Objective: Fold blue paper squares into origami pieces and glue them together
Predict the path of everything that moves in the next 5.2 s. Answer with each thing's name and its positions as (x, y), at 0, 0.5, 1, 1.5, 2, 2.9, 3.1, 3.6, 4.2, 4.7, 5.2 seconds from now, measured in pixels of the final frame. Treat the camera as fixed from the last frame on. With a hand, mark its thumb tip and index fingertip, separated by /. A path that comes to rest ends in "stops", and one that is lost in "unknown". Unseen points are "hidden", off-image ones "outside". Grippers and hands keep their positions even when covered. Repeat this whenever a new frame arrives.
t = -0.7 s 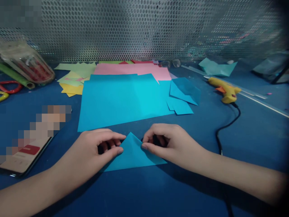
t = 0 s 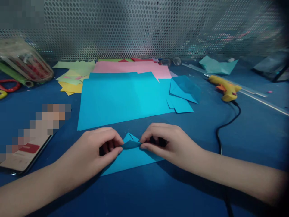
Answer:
left hand: (121, 145)/(121, 150) (119, 154)/(125, 156) (114, 157)/(127, 159) (115, 172)/(128, 167) (122, 169)/(126, 166) (117, 162)/(126, 160) (118, 158)/(124, 160) (115, 156)/(121, 155) (120, 160)/(125, 157) (118, 162)/(126, 155) (102, 170)/(125, 161)
right hand: (142, 144)/(143, 147) (144, 145)/(142, 152) (147, 150)/(141, 155) (147, 156)/(140, 156) (145, 159)/(149, 164) (148, 158)/(141, 158) (149, 157)/(139, 155) (148, 158)/(136, 154) (144, 157)/(134, 152) (150, 154)/(134, 148) (153, 150)/(149, 154)

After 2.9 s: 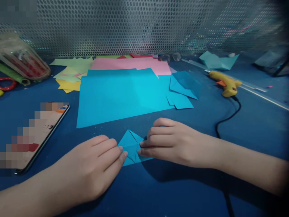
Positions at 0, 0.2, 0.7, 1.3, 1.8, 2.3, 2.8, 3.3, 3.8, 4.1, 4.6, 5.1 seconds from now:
folded blue paper triangle: (131, 149) (131, 149) (130, 150) (131, 150) (131, 149) (133, 149) (134, 150) (130, 136) (129, 136) (128, 136) (129, 136) (126, 136)
yellow hot glue gun: (226, 83) (226, 83) (226, 83) (226, 83) (226, 83) (226, 83) (226, 83) (226, 81) (229, 72) (237, 49) (214, 78) (170, 120)
left hand: (116, 158)/(126, 157) (118, 155)/(124, 157) (115, 153)/(121, 152) (120, 156)/(125, 154) (117, 159)/(126, 152) (102, 167)/(125, 157) (110, 154)/(122, 155) (114, 146)/(121, 139) (113, 145)/(116, 148) (115, 149)/(116, 147) (113, 151)/(114, 150) (115, 150)/(114, 150)
right hand: (148, 154)/(141, 154) (149, 153)/(138, 152) (148, 153)/(136, 150) (143, 153)/(134, 149) (149, 150)/(134, 144) (153, 146)/(148, 151) (166, 121)/(162, 127) (207, 85)/(233, 88) (222, 71)/(226, 68) (224, 68)/(223, 65) (192, 98)/(196, 92) (160, 121)/(167, 121)

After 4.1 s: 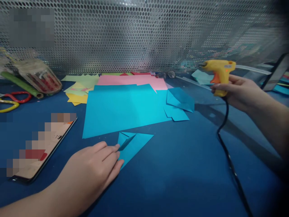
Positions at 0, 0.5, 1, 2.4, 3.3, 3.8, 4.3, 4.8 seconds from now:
yellow hot glue gun: (220, 72) (202, 96) (168, 132) (161, 143) (158, 134) (158, 137) (159, 139) (161, 138)
right hand: (213, 86)/(212, 83) (187, 112)/(190, 107) (160, 132)/(166, 133) (156, 138)/(160, 139) (156, 137)/(160, 136) (155, 137)/(160, 138) (155, 137)/(159, 137) (159, 136)/(160, 136)

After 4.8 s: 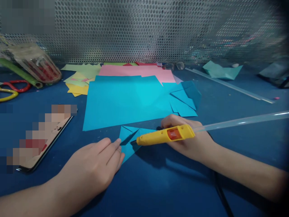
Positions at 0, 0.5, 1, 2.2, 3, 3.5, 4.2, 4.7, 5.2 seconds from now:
yellow hot glue gun: (168, 135) (173, 134) (173, 128) (173, 134) (177, 141) (175, 130) (174, 131) (180, 141) (177, 141)
right hand: (163, 132)/(165, 132) (168, 131)/(170, 130) (167, 126)/(169, 126) (168, 129)/(166, 130) (166, 129)/(167, 130) (168, 125)/(169, 128) (168, 127)/(168, 128) (170, 135)/(169, 131) (167, 132)/(167, 132)

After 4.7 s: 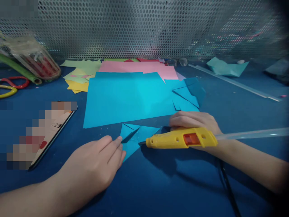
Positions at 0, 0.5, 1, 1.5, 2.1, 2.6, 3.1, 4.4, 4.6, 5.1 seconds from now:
yellow hot glue gun: (183, 139) (180, 139) (181, 136) (178, 122) (207, 106) (222, 96) (230, 90) (238, 89) stops
left hand: (122, 153)/(122, 151) (123, 153)/(122, 152) (123, 154)/(121, 151) (122, 153)/(121, 152) (121, 153)/(120, 152) (117, 153)/(123, 152) (132, 162)/(136, 143) (121, 154)/(139, 147) (123, 157)/(140, 151) (123, 153)/(138, 145)
right hand: (172, 133)/(170, 129) (169, 130)/(168, 130) (170, 125)/(170, 127) (174, 118)/(171, 120) (187, 103)/(189, 104) unknown

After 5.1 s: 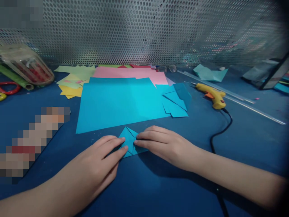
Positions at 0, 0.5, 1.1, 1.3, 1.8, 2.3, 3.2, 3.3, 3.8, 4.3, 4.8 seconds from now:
left hand: (115, 157)/(130, 148) (111, 158)/(128, 152) (115, 164)/(130, 153) (116, 166)/(129, 154) (117, 167)/(131, 157) (118, 164)/(132, 157) (117, 169)/(130, 157) (117, 170)/(131, 157) (120, 171)/(131, 156) (119, 174)/(129, 159) (116, 153)/(124, 133)
right hand: (146, 146)/(135, 143) (146, 149)/(135, 145) (144, 148)/(132, 144) (145, 148)/(134, 147) (145, 149)/(135, 149) (144, 152)/(136, 151) (142, 154)/(130, 150) (142, 154)/(130, 150) (144, 152)/(130, 149) (145, 148)/(128, 147) (139, 151)/(135, 139)

